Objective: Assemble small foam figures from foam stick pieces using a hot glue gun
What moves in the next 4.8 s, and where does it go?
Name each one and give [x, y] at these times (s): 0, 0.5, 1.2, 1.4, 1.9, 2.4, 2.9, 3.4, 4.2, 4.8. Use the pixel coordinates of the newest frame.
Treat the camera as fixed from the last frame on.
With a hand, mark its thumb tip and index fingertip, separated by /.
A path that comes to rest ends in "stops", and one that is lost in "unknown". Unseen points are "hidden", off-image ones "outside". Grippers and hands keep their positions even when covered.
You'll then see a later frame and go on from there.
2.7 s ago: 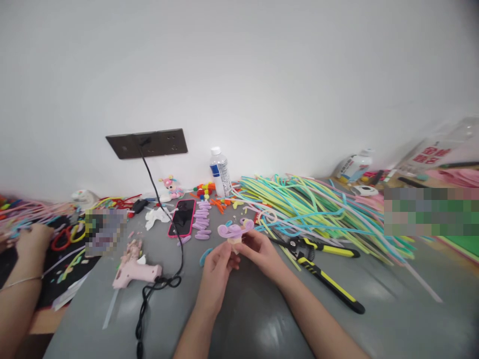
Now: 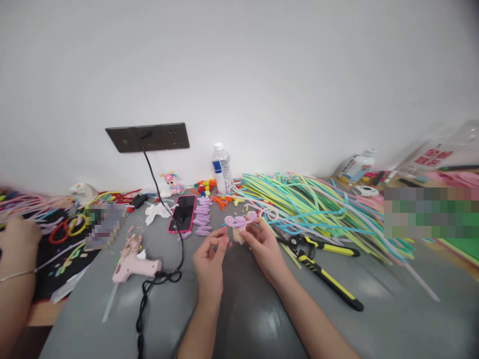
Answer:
purple and cream foam figure: [240, 224] [234, 230] [231, 233] [231, 233] [231, 232] [234, 230] stops
left hand: [225, 236]/[227, 246] [227, 235]/[222, 238] [230, 235]/[219, 229] [232, 236]/[220, 229] [233, 236]/[219, 231] [233, 236]/[220, 231] [237, 238]/[224, 229] [238, 241]/[224, 232] [239, 241]/[222, 234] [238, 241]/[225, 237]
right hand: [241, 230]/[245, 222] [235, 236]/[242, 226] [232, 240]/[238, 227] [233, 239]/[239, 227] [239, 235]/[241, 230] [241, 232]/[244, 232] [243, 231]/[246, 233] stops

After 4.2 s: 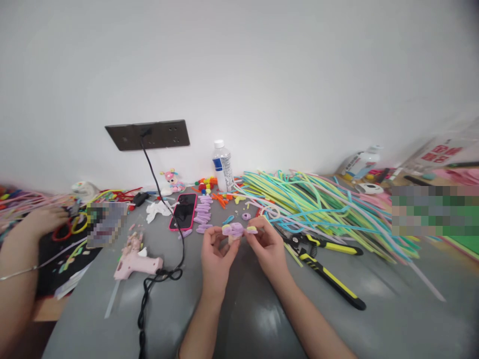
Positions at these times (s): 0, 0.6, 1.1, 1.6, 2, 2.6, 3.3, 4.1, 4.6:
left hand: [239, 239]/[223, 232] [239, 239]/[225, 235] [239, 238]/[231, 231] [230, 235]/[230, 229] [228, 235]/[228, 230] [231, 236]/[228, 229] [237, 238]/[227, 230] stops

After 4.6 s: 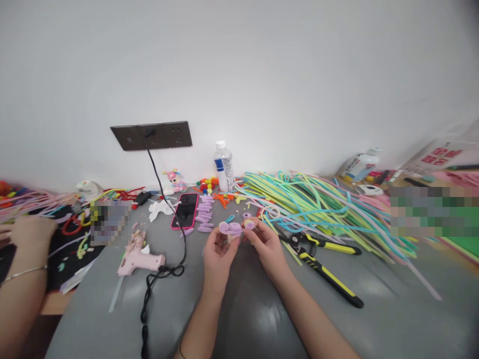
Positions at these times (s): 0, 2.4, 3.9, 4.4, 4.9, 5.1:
purple and cream foam figure: [235, 229] [164, 216] [215, 204] stops
pink hot glue gun: [136, 259] [271, 214] [256, 225] stops
left hand: [239, 236]/[231, 228] [176, 223]/[171, 217] [225, 217]/[211, 219] stops
right hand: [245, 229]/[245, 230] [269, 211]/[251, 223] [252, 234]/[243, 242] stops

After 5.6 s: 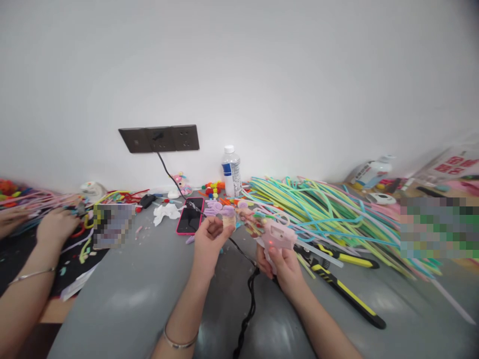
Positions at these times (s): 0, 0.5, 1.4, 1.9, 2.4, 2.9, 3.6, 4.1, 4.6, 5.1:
purple and cream foam figure: [225, 212] [223, 212] [176, 235] [131, 256] [220, 201] [225, 191] [227, 196] [228, 198] [231, 200] [234, 202]
pink hot glue gun: [277, 236] [273, 238] [112, 263] [118, 267] [123, 270] stops
short blue foam piece: [219, 253] [219, 253] [219, 253] [219, 253] [225, 245] [231, 238] [247, 199] [249, 201] [247, 200] [244, 203]
right hand: [271, 247]/[267, 267] [265, 247]/[265, 268] [119, 280]/[126, 261] [180, 289]/[172, 268] [210, 259]/[207, 257] [234, 239]/[226, 234] [245, 199]/[244, 195] [246, 204]/[244, 196] [247, 203]/[252, 204] [244, 206]/[249, 208]

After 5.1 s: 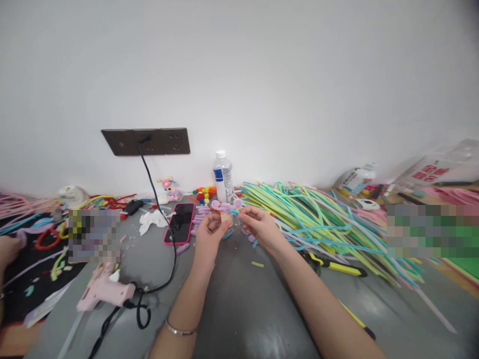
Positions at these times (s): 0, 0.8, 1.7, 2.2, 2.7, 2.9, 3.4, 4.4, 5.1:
purple and cream foam figure: [225, 210] [229, 212] [229, 212] [229, 212] [229, 212] [225, 211] [229, 210] [248, 199] [244, 200]
short blue foam piece: [235, 211] [235, 213] [236, 214] [236, 214] [235, 213] [234, 210] [239, 213] [258, 201] [254, 204]
short blue foam piece: [228, 233] [228, 233] [228, 233] [228, 233] [228, 233] [228, 233] [228, 233] hidden [230, 220]
left hand: [232, 219]/[221, 219] [235, 222]/[223, 221] [235, 223]/[223, 219] [235, 223]/[223, 219] [234, 222]/[223, 219] [231, 218]/[221, 217] [230, 219]/[223, 218] [227, 236]/[236, 234] [226, 217]/[221, 220]
right hand: [236, 215]/[240, 217] [237, 214]/[243, 217] [237, 213]/[244, 217] [237, 214]/[245, 218] [238, 213]/[244, 215] [235, 215]/[237, 208] [227, 222]/[226, 219] [244, 205]/[247, 209] [242, 207]/[242, 210]

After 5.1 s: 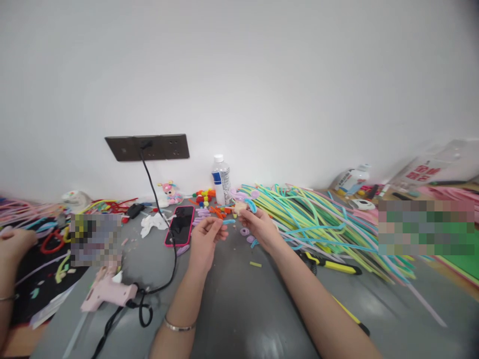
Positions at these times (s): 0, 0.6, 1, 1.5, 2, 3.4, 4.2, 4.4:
purple and cream foam figure: [242, 202] [236, 206] [236, 206] [234, 208] [230, 214] [227, 216] [232, 208] [239, 201]
short blue foam piece: [251, 205] [246, 207] [246, 207] [245, 211] [239, 216] [237, 218] [243, 210] [249, 201]
short blue foam piece: [228, 221] [224, 213] [225, 218] [224, 215] [223, 215] [224, 217] [225, 210] [235, 204]
left hand: [225, 219]/[219, 222] [226, 219]/[220, 216] [222, 218]/[218, 220] [224, 218]/[218, 219] [222, 218]/[216, 220] [223, 218]/[215, 228] [211, 213]/[217, 220] [223, 217]/[220, 233]
right hand: [239, 209]/[240, 211] [235, 213]/[235, 217] [235, 213]/[236, 217] [232, 216]/[231, 216] [227, 221]/[226, 218] [226, 225]/[225, 221] [232, 216]/[234, 213] [241, 208]/[241, 209]

